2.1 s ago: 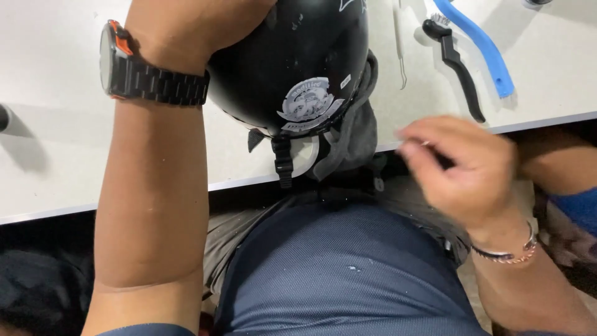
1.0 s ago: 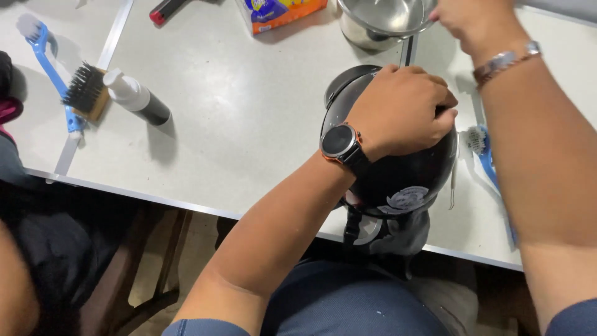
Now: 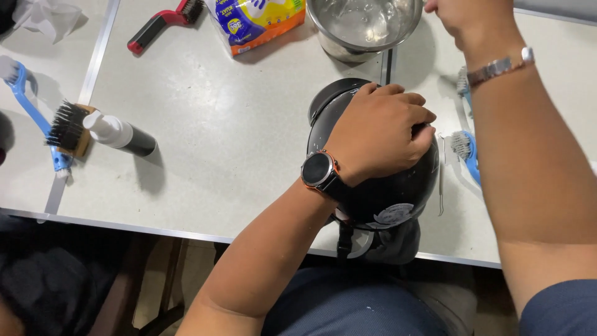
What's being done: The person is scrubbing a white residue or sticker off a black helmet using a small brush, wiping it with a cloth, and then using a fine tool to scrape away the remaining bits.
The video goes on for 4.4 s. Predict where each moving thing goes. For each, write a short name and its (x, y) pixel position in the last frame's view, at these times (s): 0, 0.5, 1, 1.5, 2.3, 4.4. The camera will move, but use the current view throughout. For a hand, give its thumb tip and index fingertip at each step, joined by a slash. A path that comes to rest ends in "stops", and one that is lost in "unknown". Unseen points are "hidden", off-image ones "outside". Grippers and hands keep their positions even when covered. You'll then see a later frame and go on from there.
small black brush: (398, 29) (426, 38) (425, 49) (305, 67) (274, 84) (274, 84)
left hand: (426, 128)/(422, 135) (427, 127)/(424, 134) (426, 127)/(416, 138) (426, 126)/(410, 140) (426, 126)/(416, 116) (398, 127)/(404, 134)

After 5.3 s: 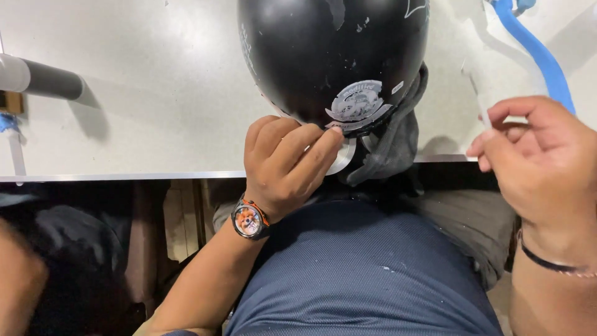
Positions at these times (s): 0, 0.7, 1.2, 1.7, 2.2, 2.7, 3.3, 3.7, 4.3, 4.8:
thin metal scraping pick: (485, 118) (395, 159) (390, 156) (386, 152) (385, 151) (384, 151) (381, 154) (385, 154) (380, 151) (379, 150)
right hand: (489, 132)/(489, 118) (399, 159)/(401, 160) (393, 156)/(395, 157) (391, 150)/(393, 154) (387, 150)/(392, 154) (386, 150)/(391, 152) (383, 153)/(389, 153) (387, 153)/(392, 153) (382, 149)/(387, 153) (381, 147)/(387, 151)

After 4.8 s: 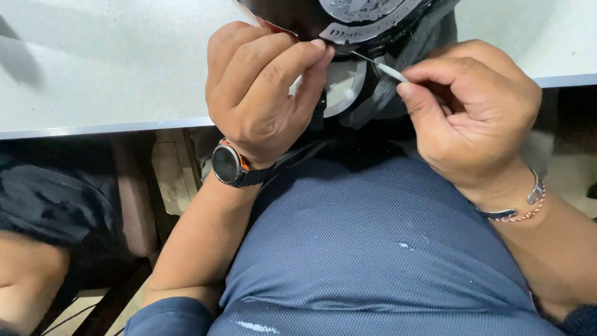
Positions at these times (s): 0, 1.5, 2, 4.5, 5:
left hand: (324, 42)/(315, 48) (249, 14)/(254, 36) (244, 27)/(247, 45) unknown
right hand: (401, 72)/(409, 76) (412, 75)/(421, 80) (408, 72)/(417, 77) (411, 68)/(416, 74) (413, 69)/(418, 74)

